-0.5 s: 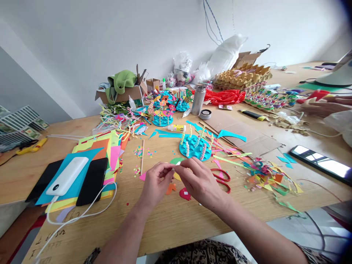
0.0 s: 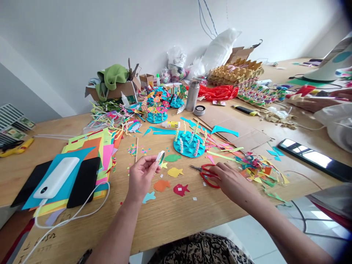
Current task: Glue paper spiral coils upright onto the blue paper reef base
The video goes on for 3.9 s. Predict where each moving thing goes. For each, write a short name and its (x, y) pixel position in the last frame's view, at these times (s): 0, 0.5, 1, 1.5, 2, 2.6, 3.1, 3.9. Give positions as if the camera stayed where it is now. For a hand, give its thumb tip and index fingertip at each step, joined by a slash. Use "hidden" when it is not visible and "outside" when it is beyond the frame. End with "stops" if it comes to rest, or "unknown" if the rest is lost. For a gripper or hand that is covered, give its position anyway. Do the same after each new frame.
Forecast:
red-handled scissors: (207, 174) (211, 171) (187, 175) (179, 176) (179, 175) (180, 175) (180, 175) (179, 171)
right hand: (211, 174)/(208, 173) (215, 172)/(214, 174) (185, 176)/(186, 174) (172, 179)/(178, 179) (171, 178)/(177, 180) (172, 178)/(178, 181) (173, 176)/(179, 180) (179, 170)/(182, 170)

